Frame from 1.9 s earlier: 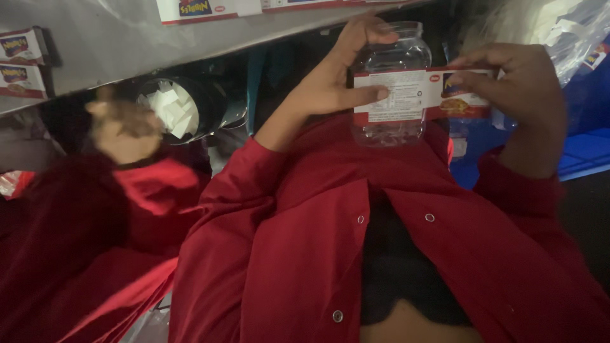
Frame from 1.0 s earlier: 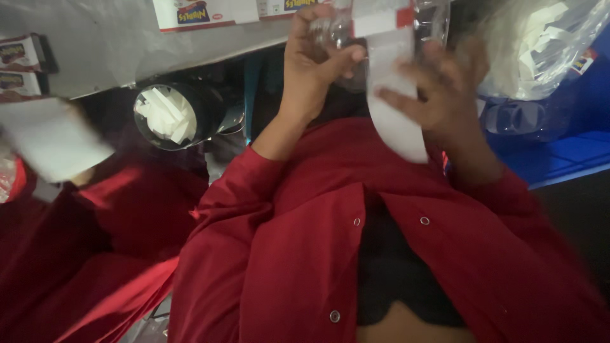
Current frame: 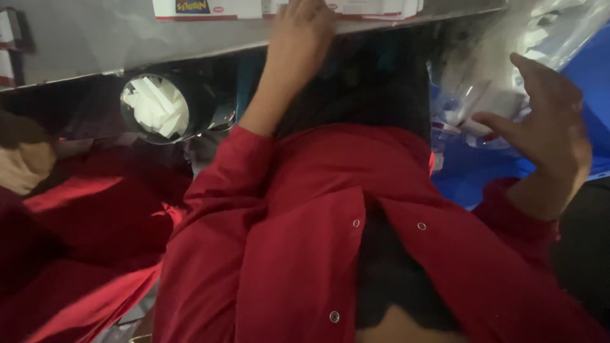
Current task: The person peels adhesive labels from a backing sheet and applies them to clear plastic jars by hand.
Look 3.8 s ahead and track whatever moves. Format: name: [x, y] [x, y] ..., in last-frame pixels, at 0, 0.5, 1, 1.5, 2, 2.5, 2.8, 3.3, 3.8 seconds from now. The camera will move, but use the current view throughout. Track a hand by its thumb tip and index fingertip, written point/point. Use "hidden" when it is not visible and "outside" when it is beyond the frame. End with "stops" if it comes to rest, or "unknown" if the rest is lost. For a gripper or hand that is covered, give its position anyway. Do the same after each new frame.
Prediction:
red and white label: hidden outside outside [429, 5] [386, 107] [400, 94] [385, 55] [304, 66] [363, 122]
banded stack of red and white labels: [267, 8] [267, 8] outside outside outside stops
small white backing strip: hidden hidden hidden hidden hidden hidden [443, 63] [435, 36] [412, 47]
left hand: [333, 27]/[332, 13] [316, 5]/[311, 1] [322, 20]/[311, 10] [305, 7]/outside [379, 103]/[390, 82] [389, 92]/[400, 79] [364, 54]/[371, 31] [225, 5]/outside [381, 97]/[392, 81]
right hand: [470, 120]/[511, 64] [425, 99]/[431, 65] [396, 24]/[402, 8] [538, 81]/[537, 75] [416, 89]/[419, 80] [412, 80]/[415, 70] [462, 56]/[459, 51] [431, 66]/[427, 58] [397, 84]/[405, 67]

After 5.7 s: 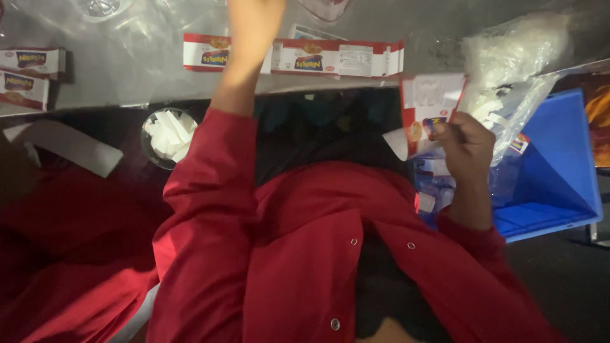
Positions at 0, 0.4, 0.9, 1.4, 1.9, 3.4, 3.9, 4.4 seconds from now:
red and white label: [427, 116] [460, 101] [396, 146] [390, 160] [393, 135] [444, 197] [444, 197] hidden
clear plastic jar: hidden [335, 111] [366, 143] [371, 148] [383, 103] [429, 187] [429, 187] hidden
red and white label: hidden hidden hidden hidden hidden hidden [324, 72] [327, 101]
left hand: outside [306, 118]/[310, 105] [343, 136]/[368, 107] [364, 165]/[381, 118] [352, 121]/[338, 84] [311, 78]/[312, 76] [313, 70]/[306, 70] [364, 134]/[386, 117]
right hand: [440, 126]/[439, 119] [469, 118]/[466, 111] [432, 141]/[431, 130] [410, 144]/[408, 135] [396, 133]/[438, 96] [423, 161]/[437, 125] [405, 153]/[412, 124] [401, 140]/[409, 130]

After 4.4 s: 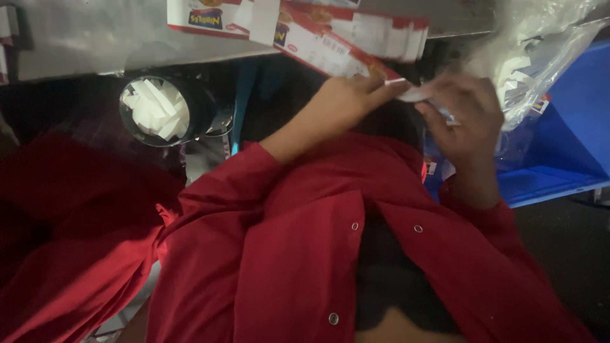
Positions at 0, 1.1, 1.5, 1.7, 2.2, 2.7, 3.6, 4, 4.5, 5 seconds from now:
red and white label: [334, 55] [375, 75] [356, 59] [357, 55] [340, 72] [352, 143] [351, 126] [358, 160] [386, 155] [390, 157]
left hand: [375, 95]/[403, 76] [360, 69]/[370, 50] [391, 124]/[399, 112] [392, 116]/[404, 100] [307, 35]/[297, 26] [372, 119]/[383, 99] [374, 96]/[379, 72] [409, 124]/[423, 110] outside outside
right hand: [419, 103]/[430, 92] [451, 119]/[452, 108] [403, 111]/[409, 97] [423, 99]/[426, 95] [381, 134]/[383, 116] [402, 108]/[409, 98] [530, 63]/[530, 54] [407, 100]/[406, 86] [418, 127]/[405, 121] [420, 129]/[413, 125]

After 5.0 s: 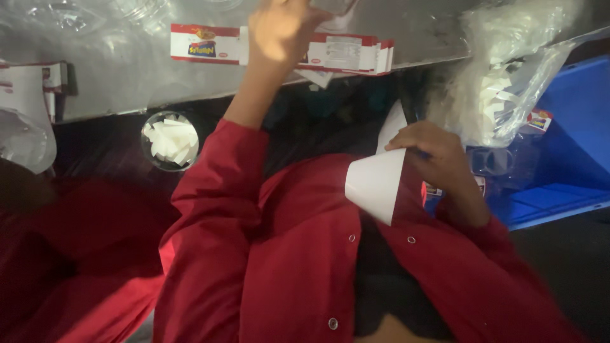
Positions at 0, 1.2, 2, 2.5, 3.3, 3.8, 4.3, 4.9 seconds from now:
red and white label: [377, 176] [451, 99] [397, 139] [473, 123] [386, 145] [391, 119] [378, 109] [436, 123]
clear plastic jar: hidden [306, 56] [363, 131] [357, 129] [361, 133] [371, 98] [373, 109] [428, 120]
left hand: [319, 20]/[327, 9] [321, 61]/[306, 5] [351, 138]/[359, 98] [345, 122]/[348, 97] [356, 145]/[357, 103] [339, 111]/[324, 79] [358, 129]/[350, 101] [333, 90]/[332, 82]
right hand: [402, 148]/[394, 145] [482, 111]/[475, 108] [418, 133]/[418, 124] [460, 140]/[464, 134] [404, 130]/[403, 122] [411, 101]/[418, 94] [371, 140]/[391, 135] [427, 150]/[455, 98]

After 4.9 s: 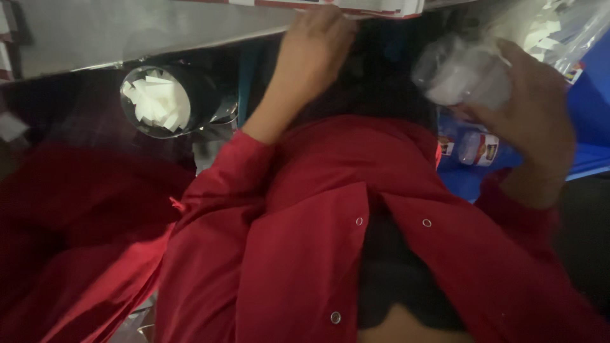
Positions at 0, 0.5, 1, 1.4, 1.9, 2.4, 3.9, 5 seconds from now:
clear plastic jar: [462, 74] [462, 137] hidden hidden hidden hidden hidden hidden
red and white label: hidden hidden outside [356, 16] [394, 14] outside [325, 97] [389, 108]
banded stack of red and white labels: [286, 3] outside outside outside outside outside stops
small white backing strip: hidden hidden hidden hidden hidden hidden [427, 49] [456, 57]
left hand: [350, 35]/[350, 24] outside outside [383, 62]/[400, 43] [312, 10]/outside [376, 70]/[379, 41] [266, 21]/[292, 4] [393, 91]/[396, 81]
right hand: [455, 111]/[501, 46] [432, 108]/[439, 68] [424, 91]/[428, 78] [436, 72]/[443, 62] [538, 35]/[550, 33] [460, 87]/[459, 78] [421, 80]/[422, 73] [452, 76]/[463, 67]

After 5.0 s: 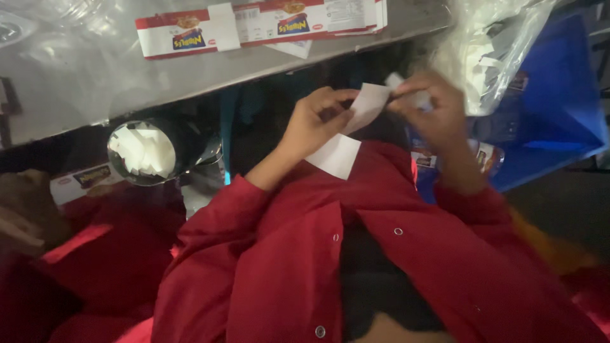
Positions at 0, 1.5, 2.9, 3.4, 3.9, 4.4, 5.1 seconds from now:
red and white label: [348, 131] [401, 119] [393, 63] [356, 117] [346, 105] [334, 67] [409, 84]
clear plastic jar: hidden hidden [312, 106] [323, 109] [344, 101] [330, 71] [395, 82]
left hand: [349, 117]/[349, 107] outside [290, 107]/[293, 72] [318, 120]/[316, 74] [306, 115]/[300, 62] [320, 93]/[296, 56] [300, 67]/[299, 56]
right hand: [397, 99]/[404, 90] [401, 92]/[399, 81] [432, 67]/[430, 62] [381, 100]/[380, 90] [353, 98]/[359, 64] [338, 123]/[352, 115] [409, 119]/[429, 54]

